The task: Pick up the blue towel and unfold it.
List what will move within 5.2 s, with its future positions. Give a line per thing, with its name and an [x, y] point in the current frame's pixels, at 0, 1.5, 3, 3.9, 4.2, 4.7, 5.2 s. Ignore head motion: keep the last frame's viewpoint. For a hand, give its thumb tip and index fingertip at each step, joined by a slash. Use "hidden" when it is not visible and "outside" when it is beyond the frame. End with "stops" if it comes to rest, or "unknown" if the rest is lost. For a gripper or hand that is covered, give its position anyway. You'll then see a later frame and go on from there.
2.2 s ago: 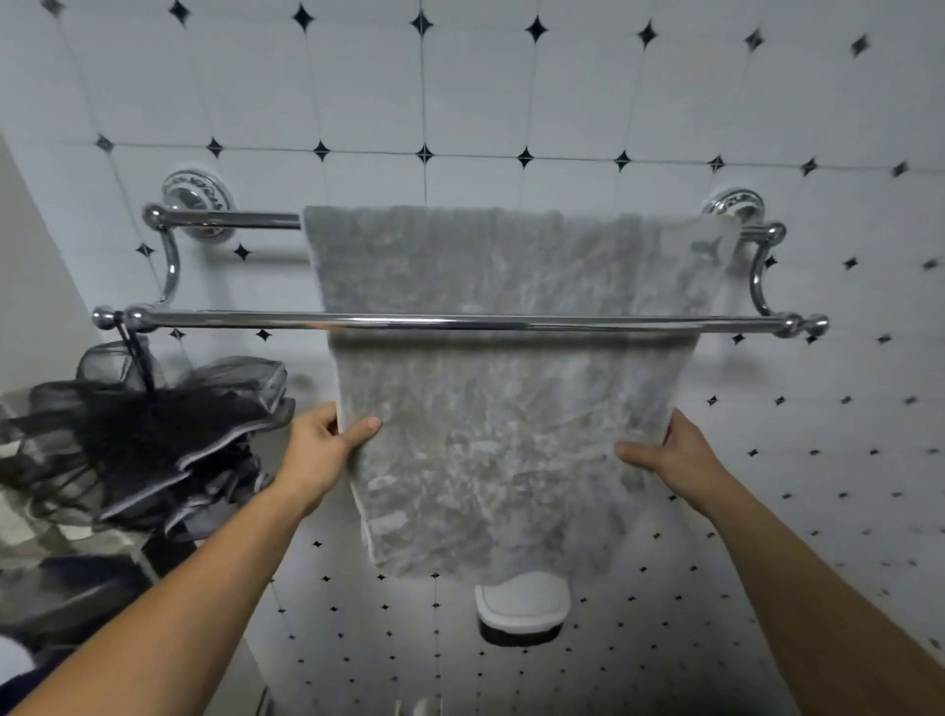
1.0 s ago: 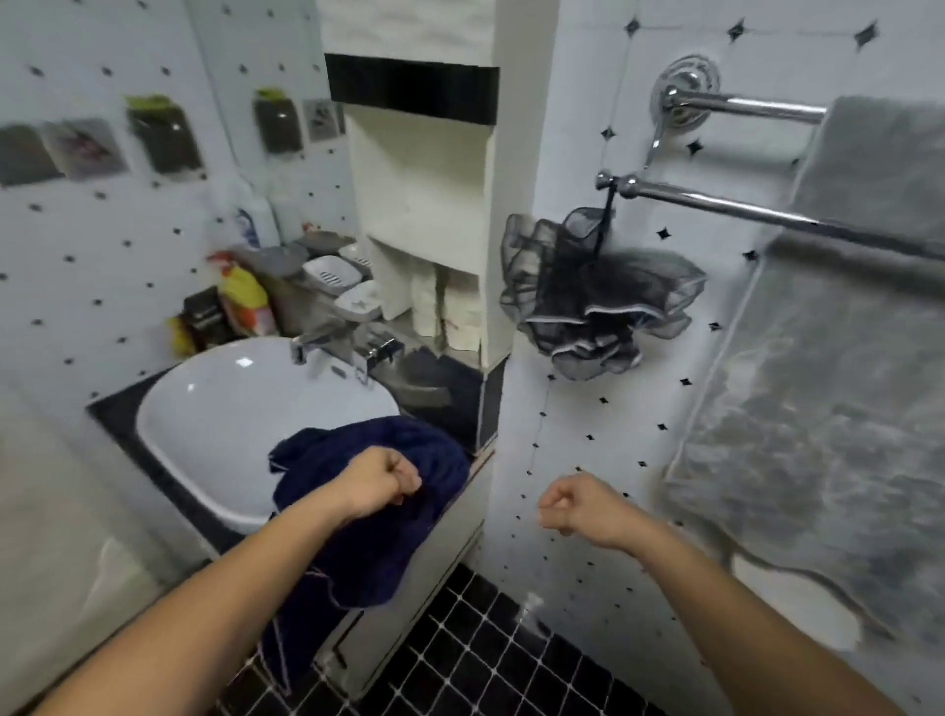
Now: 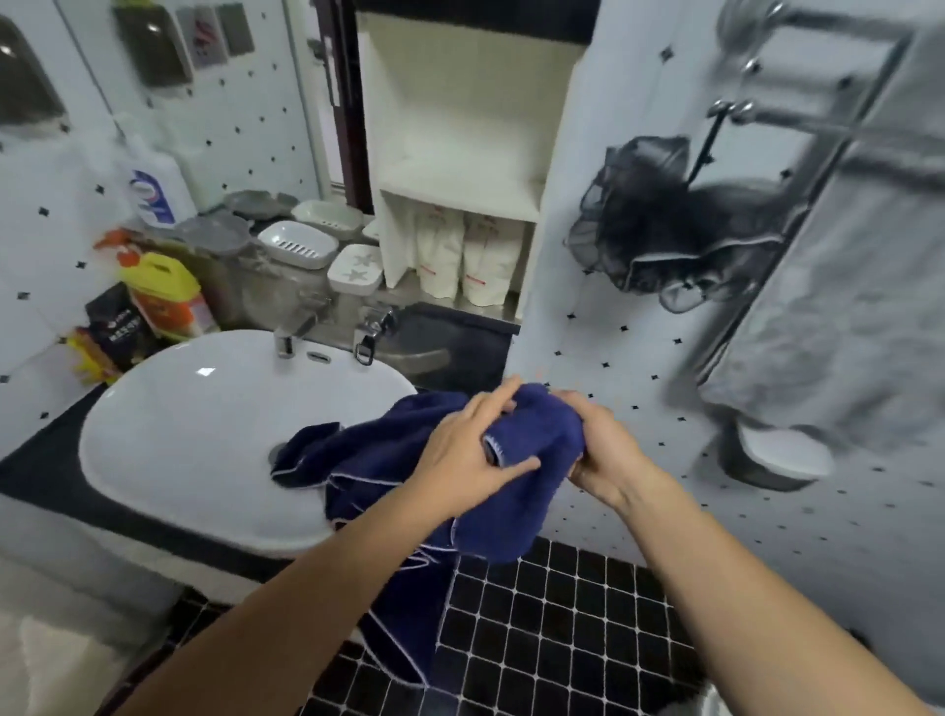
dark blue towel with white trim: [436, 487] outside outside outside outside outside outside
left hand: [540, 461]/[522, 376] outside [944, 366]/[918, 394] outside outside outside [770, 307]/[830, 300]
right hand: [549, 396]/[529, 404] outside outside outside outside outside outside

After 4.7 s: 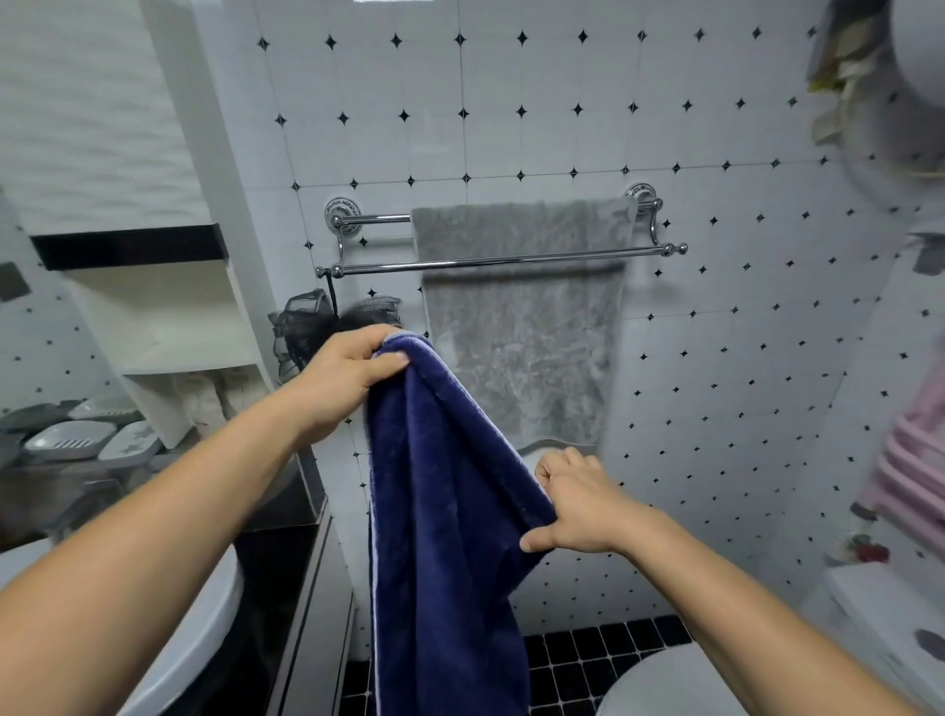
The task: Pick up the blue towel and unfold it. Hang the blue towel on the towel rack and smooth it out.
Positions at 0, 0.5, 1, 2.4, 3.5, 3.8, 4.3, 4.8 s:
dark blue towel with white trim: [446, 539] [409, 531] [434, 505] [462, 616] [463, 509] [492, 441] [536, 366] [537, 331]
left hand: [405, 358]/[423, 352] [306, 379]/[317, 366] [296, 403]/[293, 409] [363, 461]/[363, 464] [344, 416]/[354, 397] [386, 346]/[392, 352] [434, 292]/[438, 296] [440, 274]/[440, 253]
right hand: [518, 546]/[546, 500] [560, 490]/[580, 485] [572, 416]/[595, 413] [560, 433]/[562, 435] [621, 422]/[600, 414] [626, 347]/[622, 362] [621, 282]/[622, 284] [633, 228]/[624, 236]

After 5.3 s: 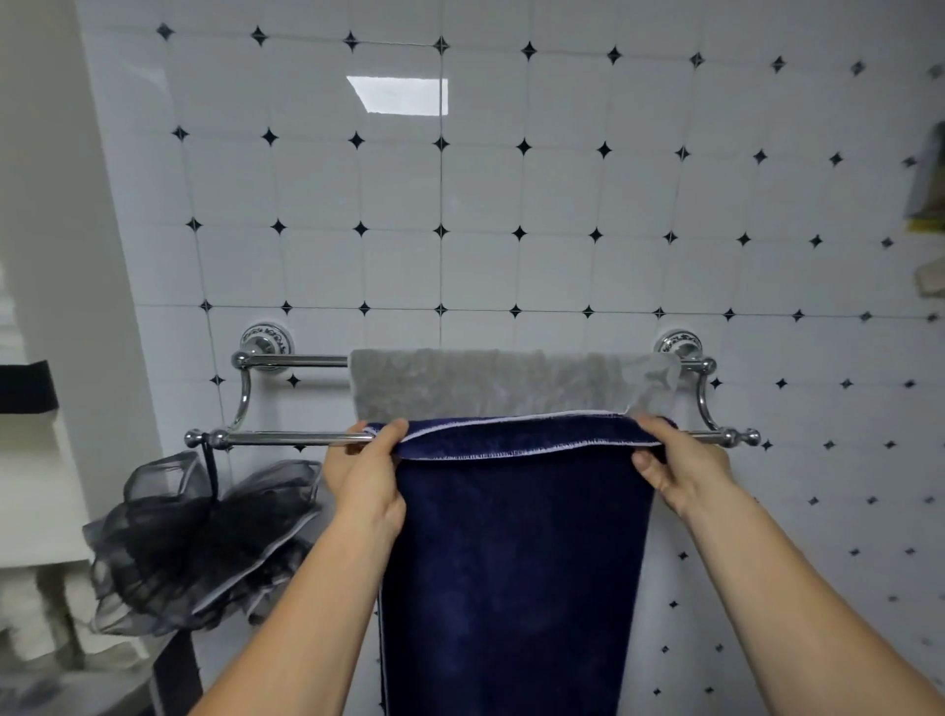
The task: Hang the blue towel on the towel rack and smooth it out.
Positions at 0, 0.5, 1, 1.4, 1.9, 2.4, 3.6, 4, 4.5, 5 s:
dark blue towel with white trim: [514, 568] [513, 577] [522, 600] [518, 626] [506, 606] [509, 603] [520, 600] [507, 605] [512, 608] [504, 590]
left hand: [410, 424]/[381, 425] [403, 417]/[398, 445] [385, 580]/[377, 597] [404, 612]/[391, 634] outside [385, 642]/[372, 612] [352, 456]/[384, 451] [358, 460]/[377, 462] [365, 631]/[360, 636] [349, 436]/[382, 441]
right hand: [631, 417]/[645, 423] [653, 427]/[648, 459] [683, 614]/[662, 634] [714, 616]/[689, 606] outside [653, 600]/[664, 597] [651, 480]/[619, 473] [641, 482]/[636, 476] [672, 620]/[656, 615] [649, 433]/[647, 431]

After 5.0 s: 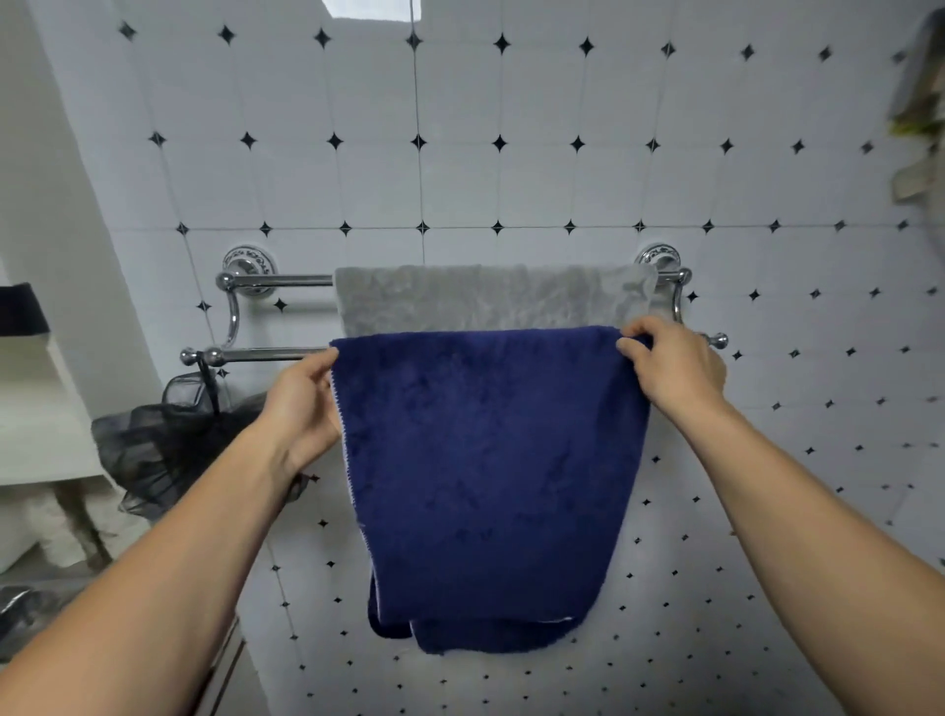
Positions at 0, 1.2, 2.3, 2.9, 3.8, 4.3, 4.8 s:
left hand: [339, 349]/[371, 353] [357, 387]/[347, 393] [372, 342]/[363, 352] [350, 306]/[336, 342] [357, 341]/[368, 350] [362, 327]/[351, 343] [365, 368]/[357, 337]
right hand: [623, 338]/[622, 338] [635, 376]/[628, 373] [668, 324]/[666, 342] [621, 410]/[624, 396] [640, 338]/[653, 324] [641, 315]/[638, 333] [638, 376]/[640, 377]

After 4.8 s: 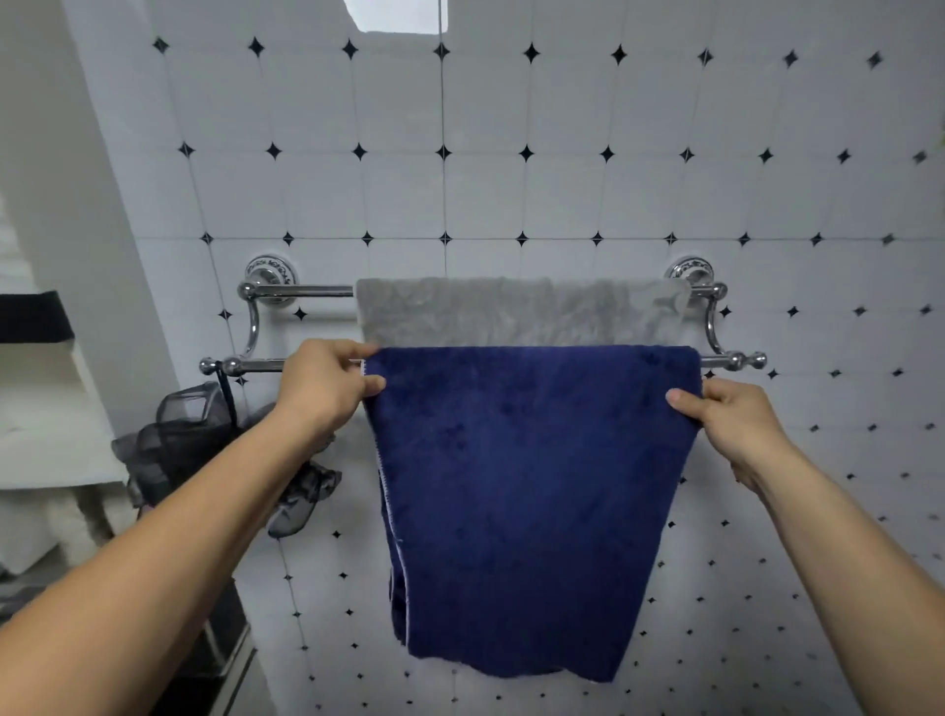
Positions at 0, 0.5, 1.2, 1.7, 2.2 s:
dark blue towel with white trim: [524, 502] [524, 513] [514, 499] [506, 494] [519, 510]
left hand: [384, 383]/[376, 351] [368, 358]/[366, 352] [399, 351]/[410, 341] [413, 431]/[391, 420] [397, 440]/[360, 418]
right hand: [670, 397]/[671, 399] [676, 388]/[702, 379] [655, 365]/[652, 345] [637, 472]/[634, 441] [659, 427]/[680, 426]

